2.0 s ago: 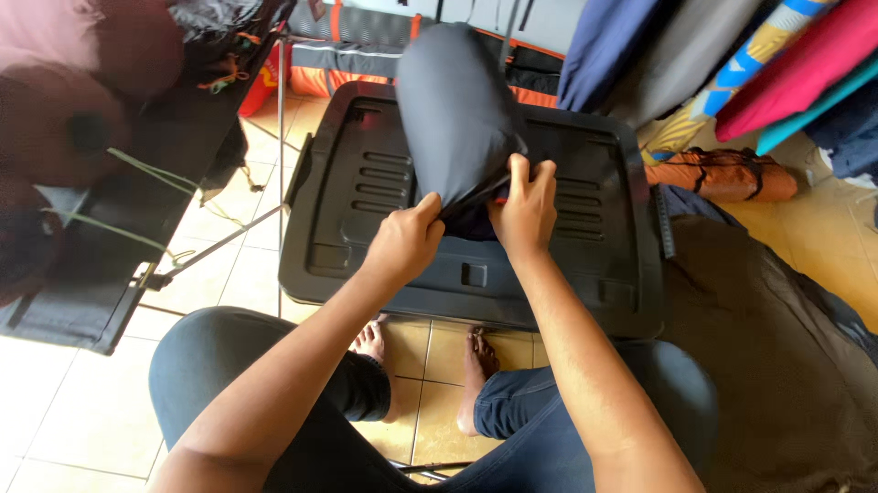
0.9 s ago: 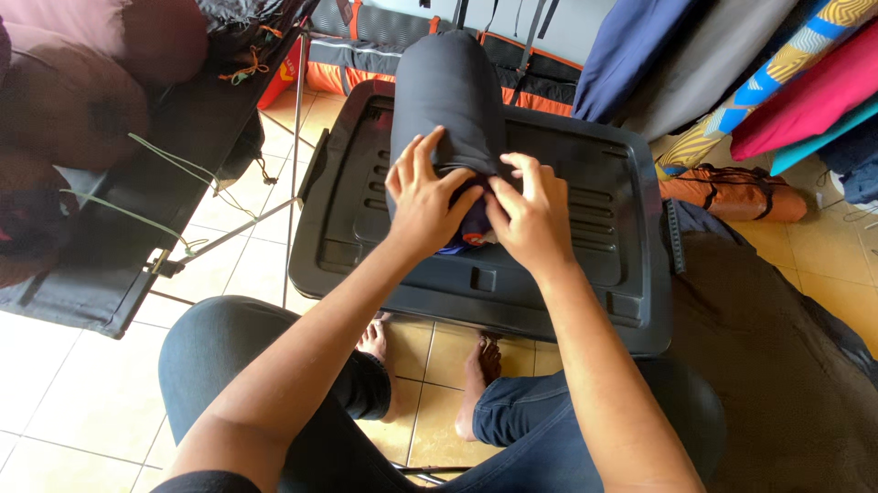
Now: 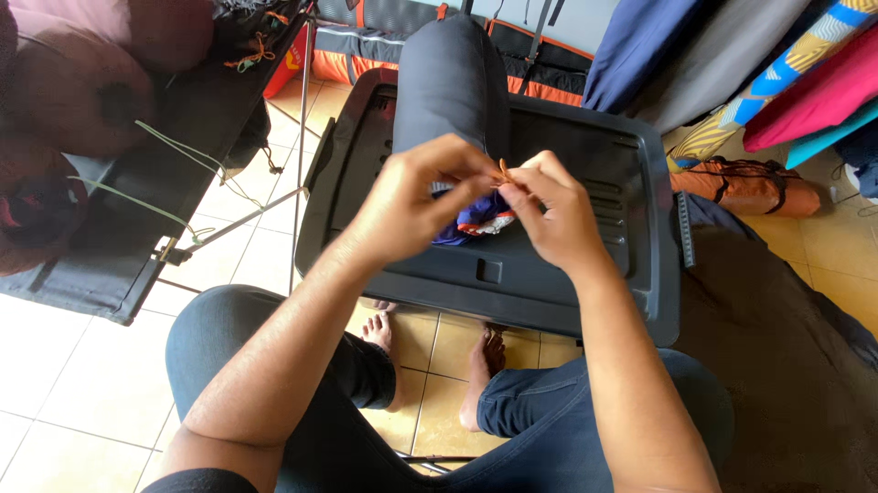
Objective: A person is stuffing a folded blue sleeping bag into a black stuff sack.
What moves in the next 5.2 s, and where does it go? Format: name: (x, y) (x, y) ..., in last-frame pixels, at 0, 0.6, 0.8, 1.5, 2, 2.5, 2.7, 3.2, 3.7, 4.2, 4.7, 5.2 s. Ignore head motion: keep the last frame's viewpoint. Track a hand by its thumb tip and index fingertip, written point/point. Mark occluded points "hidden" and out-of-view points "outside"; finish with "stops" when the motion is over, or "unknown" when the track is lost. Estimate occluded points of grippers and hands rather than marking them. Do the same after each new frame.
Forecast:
black stuff sack with blue sleeping bag: (453, 116) (453, 114) (465, 112) (461, 113) (471, 116) (472, 113) (473, 111) (457, 108) (468, 116) (458, 114) (416, 104) (431, 103)
left hand: (491, 184)/(496, 177) (487, 234)/(511, 186) (478, 233)/(495, 155) (458, 192)/(503, 152) (464, 189)/(491, 170) (500, 225)/(501, 176) (494, 208)/(494, 146) (454, 180)/(460, 135) (460, 215)/(445, 107) (456, 217)/(445, 210) (456, 226)/(442, 216) (415, 202)/(522, 155)
right hand: (506, 187)/(501, 182) (513, 207)/(514, 211) (542, 175)/(539, 177) (530, 230)/(526, 229) (523, 274)/(521, 272) (519, 233)/(539, 210) (492, 214)/(528, 167) (486, 204)/(496, 176) (499, 225)/(514, 223) (460, 211)/(455, 219) (448, 215)/(447, 207) (485, 197)/(527, 166)

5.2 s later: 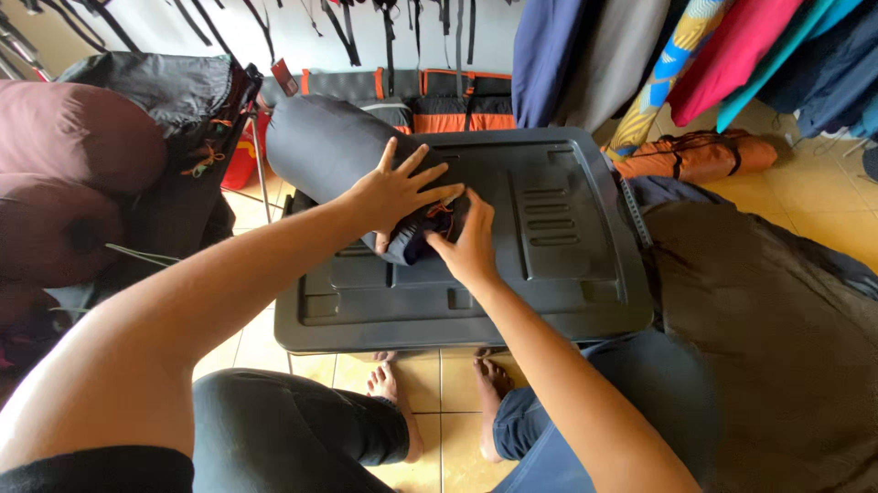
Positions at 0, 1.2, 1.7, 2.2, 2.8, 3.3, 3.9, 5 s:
black stuff sack with blue sleeping bag: (359, 167) (363, 176) (382, 177) (397, 184) (369, 180) (360, 171) (373, 179) (383, 188)
left hand: (370, 255)/(454, 190) (442, 248)/(446, 203) (465, 251)/(453, 229) (469, 249)/(474, 216) (427, 273)/(448, 212) (409, 238)/(439, 199) (423, 241)/(452, 210) (555, 259)/(552, 236)
right hand: (430, 236)/(460, 199) (462, 225)/(467, 248) (465, 239)/(478, 262) (492, 246)/(503, 274) (500, 254)/(514, 278) (491, 269)/(510, 291) (504, 281)/(529, 301) (551, 245)/(564, 266)

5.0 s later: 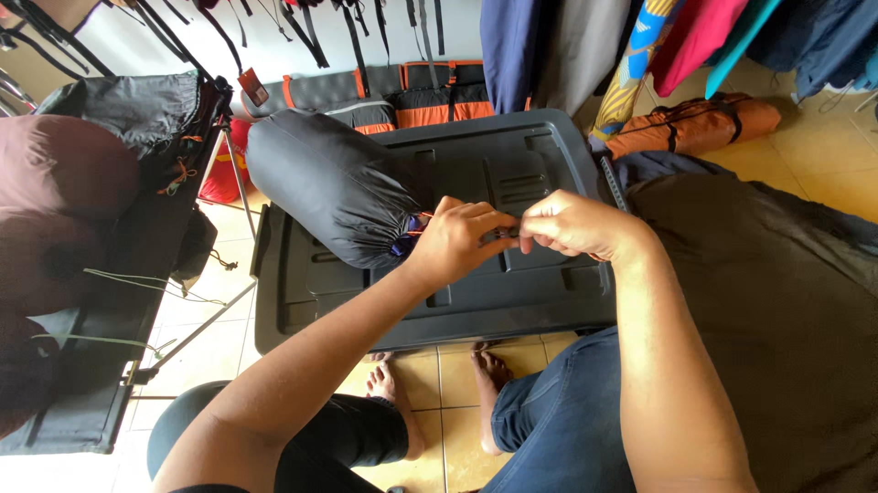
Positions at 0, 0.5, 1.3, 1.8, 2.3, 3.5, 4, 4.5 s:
left hand: (518, 246)/(514, 222) (509, 253)/(496, 247) (408, 233)/(416, 179) (370, 273)/(311, 181) (394, 272)/(367, 193) (368, 270)/(402, 159) (433, 247)/(437, 200) (440, 236)/(427, 200)
right hand: (517, 231)/(532, 252) (501, 239)/(517, 262) (504, 256)/(512, 268) (400, 243)/(429, 208) (399, 253)/(411, 249) (425, 234)/(433, 218) (434, 231)/(433, 222) (434, 207)/(440, 211)

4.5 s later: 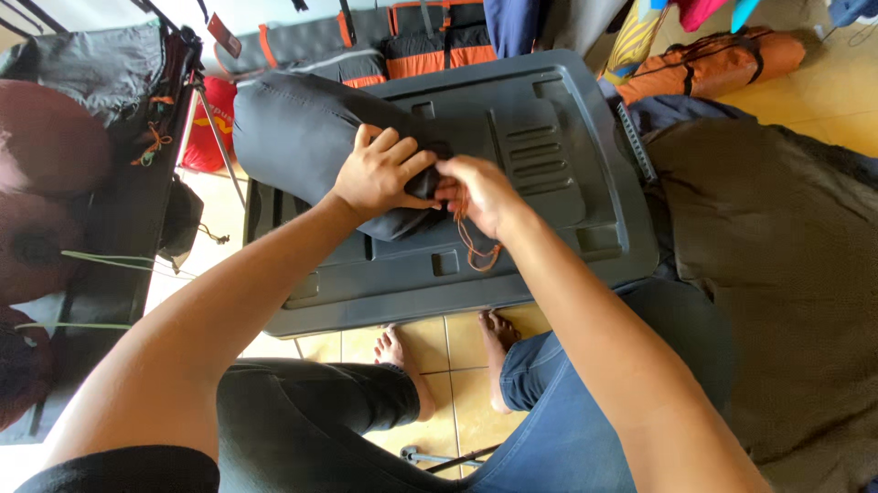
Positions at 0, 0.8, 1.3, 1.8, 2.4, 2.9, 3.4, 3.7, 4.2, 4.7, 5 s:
black stuff sack with blue sleeping bag: (333, 149) (350, 149) (348, 149) (353, 153) (359, 154) (361, 150) (369, 150) (365, 149) (350, 147) (345, 154) (338, 153)
left hand: (443, 198)/(428, 158) (449, 217)/(450, 164) (438, 197)/(442, 173) (472, 204)/(466, 164) (462, 217)/(475, 167) (470, 211)/(474, 183) (461, 225)/(475, 182) (461, 209)/(461, 192) (448, 200)/(449, 188) (454, 199)/(448, 196) (456, 199)/(450, 195)
right hand: (435, 166)/(442, 170) (476, 157)/(482, 174) (472, 190)/(478, 180) (478, 167)/(492, 183) (516, 190)/(518, 199) (492, 205)/(507, 200) (520, 203)/(523, 214) (509, 207)/(514, 218) (498, 208)/(503, 220) (491, 190)/(495, 205) (496, 190)/(498, 193)

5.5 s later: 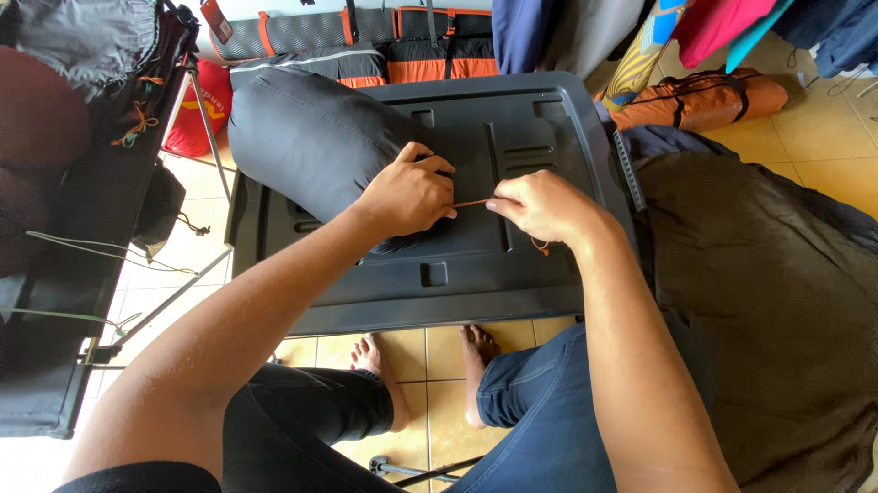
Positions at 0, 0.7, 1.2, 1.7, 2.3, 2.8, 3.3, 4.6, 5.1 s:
black stuff sack with blue sleeping bag: (333, 153) (338, 154) (337, 153) (330, 150) (339, 155) (368, 152) (341, 168) outside outside
left hand: (449, 207)/(444, 205) (482, 212)/(476, 194) (487, 218)/(482, 207) (438, 206)/(436, 200) (374, 219)/(373, 173) (272, 157)/(258, 139) (187, 171)/(194, 166) (69, 180)/(58, 161) (72, 177)/(50, 170)
right hand: (492, 205)/(510, 216) (486, 203)/(487, 222) (496, 206)/(501, 218) (484, 208)/(484, 222) (520, 191)/(519, 195) (463, 237)/(467, 181) (379, 205)/(395, 160) outside outside

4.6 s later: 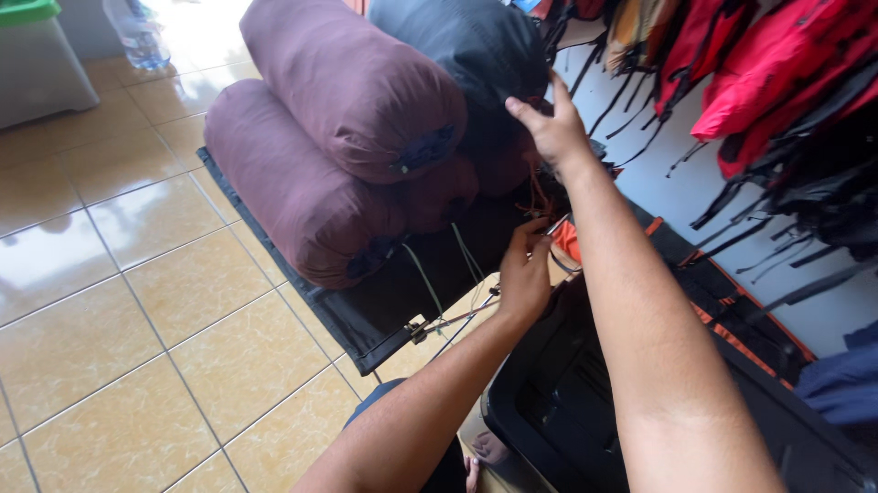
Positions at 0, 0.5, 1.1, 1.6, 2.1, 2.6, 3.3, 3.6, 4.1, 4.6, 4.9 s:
left hand: (545, 237)/(545, 220) (548, 237)/(539, 222) (663, 387)/(661, 369) (670, 467)/(688, 442) outside outside outside outside (653, 373)/(699, 381) (590, 348)/(629, 350) (586, 348)/(621, 351)
right hand: (510, 100)/(539, 65) (539, 157)/(553, 131) outside/(798, 483) outside outside outside outside outside (713, 392)/(727, 385) (636, 363)/(648, 360) (634, 368)/(641, 367)

